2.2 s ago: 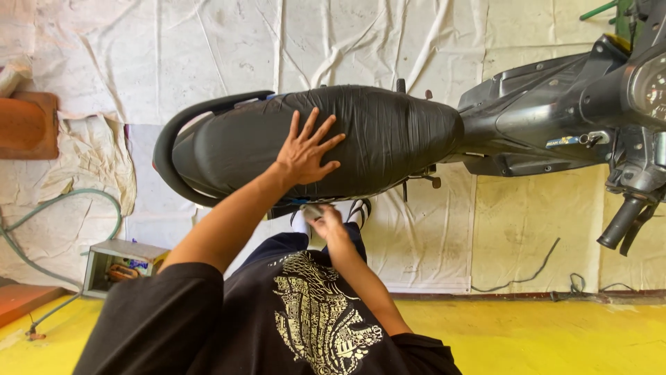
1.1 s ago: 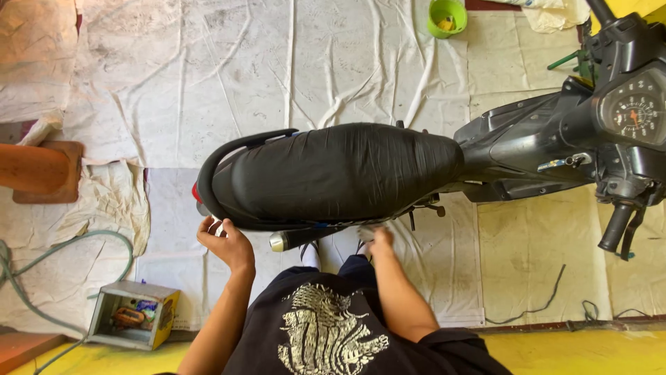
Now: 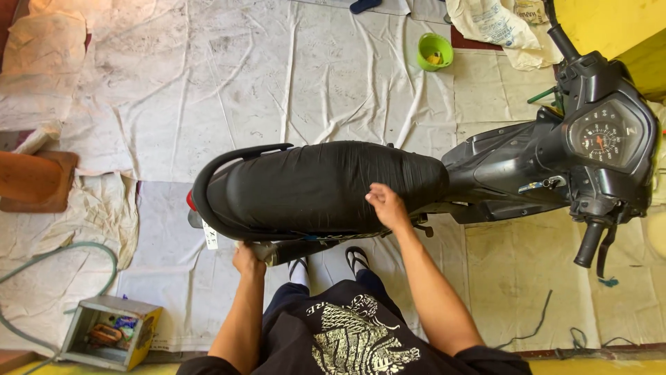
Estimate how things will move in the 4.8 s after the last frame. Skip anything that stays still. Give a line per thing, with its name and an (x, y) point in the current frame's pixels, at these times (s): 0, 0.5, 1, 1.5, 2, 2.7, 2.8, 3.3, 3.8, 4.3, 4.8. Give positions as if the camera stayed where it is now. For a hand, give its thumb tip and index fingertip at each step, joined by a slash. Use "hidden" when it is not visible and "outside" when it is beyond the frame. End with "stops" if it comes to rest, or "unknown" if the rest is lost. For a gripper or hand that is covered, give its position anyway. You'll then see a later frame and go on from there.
small grey cleaning cloth: (257, 249) (271, 256) (296, 258) (322, 263) (305, 263) (283, 255) (288, 251) (287, 248) (292, 252) (295, 248) (313, 247)
left hand: (242, 234)/(242, 236) (252, 254)/(255, 251) (290, 256)/(287, 261) (321, 258)/(318, 261) (310, 259)/(307, 261) (277, 248)/(274, 257) (283, 245)/(281, 252) (283, 241)/(277, 250) (286, 249)/(280, 255) (288, 244)/(284, 252) (305, 243)/(300, 248)
right hand: (365, 196)/(370, 185) (338, 220)/(355, 187) (324, 227)/(326, 191) (323, 230)/(320, 193) (325, 227)/(323, 190) (322, 226)/(319, 189) (322, 225)/(319, 187) (320, 222)/(318, 186) stops

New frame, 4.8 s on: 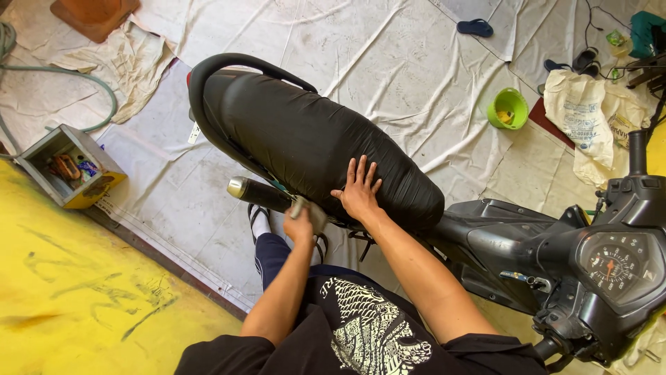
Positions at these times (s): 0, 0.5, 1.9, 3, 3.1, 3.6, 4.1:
small grey cleaning cloth: (309, 213) (311, 215) (282, 199) (288, 202) (296, 210) (295, 209) (237, 173)
left hand: (305, 205)/(297, 205) (310, 207)/(303, 207) (285, 188)/(282, 187) (297, 199)/(290, 202) (296, 208)/(289, 210) (299, 209)/(294, 212) (233, 174)/(223, 163)

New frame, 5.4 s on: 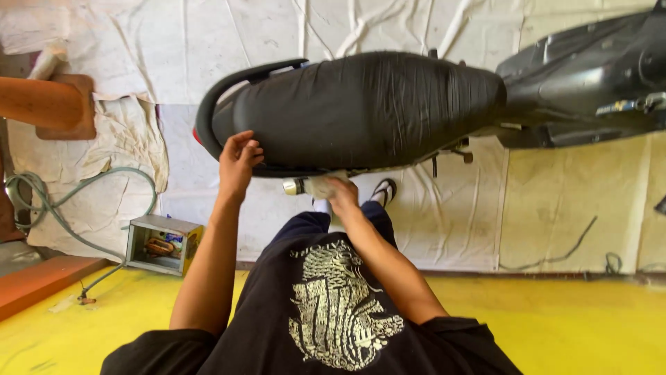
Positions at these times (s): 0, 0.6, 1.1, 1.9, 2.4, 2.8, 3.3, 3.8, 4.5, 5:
small grey cleaning cloth: (318, 187) (352, 173) (433, 152) (414, 168) (412, 167) (414, 169) (312, 205) (264, 203) (309, 228) (284, 206)
left hand: (251, 143)/(250, 134) (259, 138)/(261, 136) (257, 138)/(260, 136) (260, 136)/(265, 137) (260, 130)/(266, 133) (255, 133)/(264, 136) (301, 212)/(290, 220) (235, 205)/(253, 191) (285, 259)/(290, 219) (285, 199)/(268, 201)
right hand: (329, 175)/(335, 176) (362, 165)/(361, 170) (432, 147)/(435, 152) (418, 160)/(423, 161) (414, 162)/(419, 162) (418, 165)/(424, 164) (305, 202)/(306, 189) (331, 167)/(324, 151) (359, 148)/(337, 102) (360, 152)/(332, 106)

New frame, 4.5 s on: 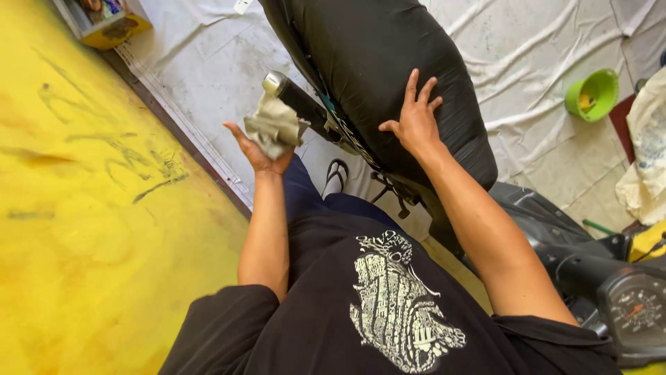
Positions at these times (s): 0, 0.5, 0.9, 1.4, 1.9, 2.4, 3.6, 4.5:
small grey cleaning cloth: (275, 127) (275, 82) (340, 143) (303, 98) (320, 105) (325, 104) (313, 95) (346, 135)
left hand: (226, 123)/(267, 98) (284, 79)/(268, 60) (343, 138)/(340, 134) (307, 96)/(307, 93) (318, 105)/(308, 96) (332, 108)/(312, 92) (323, 99)/(311, 93) (348, 134)/(337, 122)
right hand: (381, 125)/(417, 74) (379, 129)/(413, 72) (376, 125)/(414, 70) (374, 123)/(409, 65) stops

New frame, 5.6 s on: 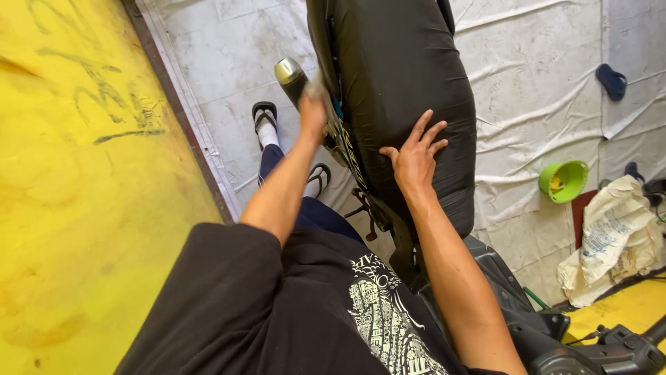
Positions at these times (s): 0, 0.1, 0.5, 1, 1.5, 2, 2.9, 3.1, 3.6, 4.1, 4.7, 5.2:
small grey cleaning cloth: (317, 92) (332, 134) (311, 60) (342, 178) (341, 120) (367, 216) (434, 233) (452, 217) (435, 169) (387, 250) (377, 188) (385, 219)
left hand: (321, 87)/(320, 82) (342, 142)/(337, 136) (315, 58)/(314, 43) (348, 180)/(346, 171) (344, 143)/(336, 110) (368, 216)/(369, 207) (417, 198)/(432, 199) (432, 181)/(444, 187) (432, 216)/(438, 202) (470, 156)/(470, 156) (469, 184)/(468, 180) (456, 216)/(448, 210)
right hand: (383, 150)/(429, 112) (383, 149)/(430, 111) (383, 151)/(430, 117) (384, 152)/(431, 119) (384, 150)/(433, 117) (382, 183)/(399, 163) (461, 241)/(465, 241) (470, 232)/(469, 232) (427, 193)/(424, 179) (392, 261)/(391, 261) (391, 195)/(392, 193) (381, 209)/(388, 221)

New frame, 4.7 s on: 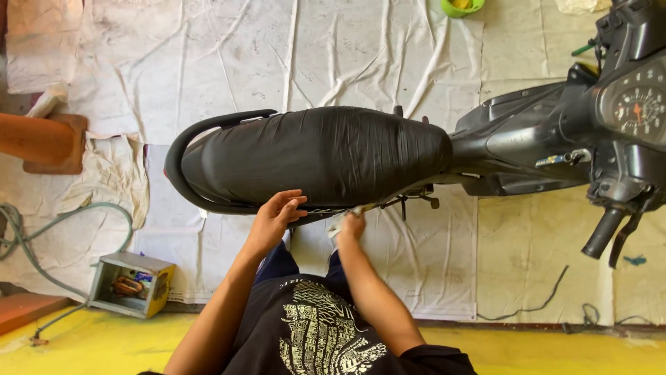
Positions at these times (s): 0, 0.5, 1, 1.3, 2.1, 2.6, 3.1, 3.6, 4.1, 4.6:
small grey cleaning cloth: (342, 222) (384, 211) (412, 202) (342, 214) (383, 212) (379, 220) (411, 215) (356, 216) (374, 209) (298, 229)
left hand: (294, 202)/(301, 193) (324, 209)/(328, 206) (333, 219)/(337, 217) (335, 224)/(339, 223) (345, 227)/(348, 226) (354, 226)/(357, 226) (360, 226)/(362, 226) (372, 227)/(377, 226) (305, 223)/(307, 223) (293, 232)/(288, 227)
right hand: (351, 212)/(353, 207) (372, 214)/(387, 209) (399, 210)/(414, 198) (319, 218)/(345, 210) (385, 210)/(393, 203) (400, 213)/(404, 211) (425, 206)/(426, 200) (356, 214)/(367, 210) (370, 211)/(387, 201) (307, 229)/(315, 210)

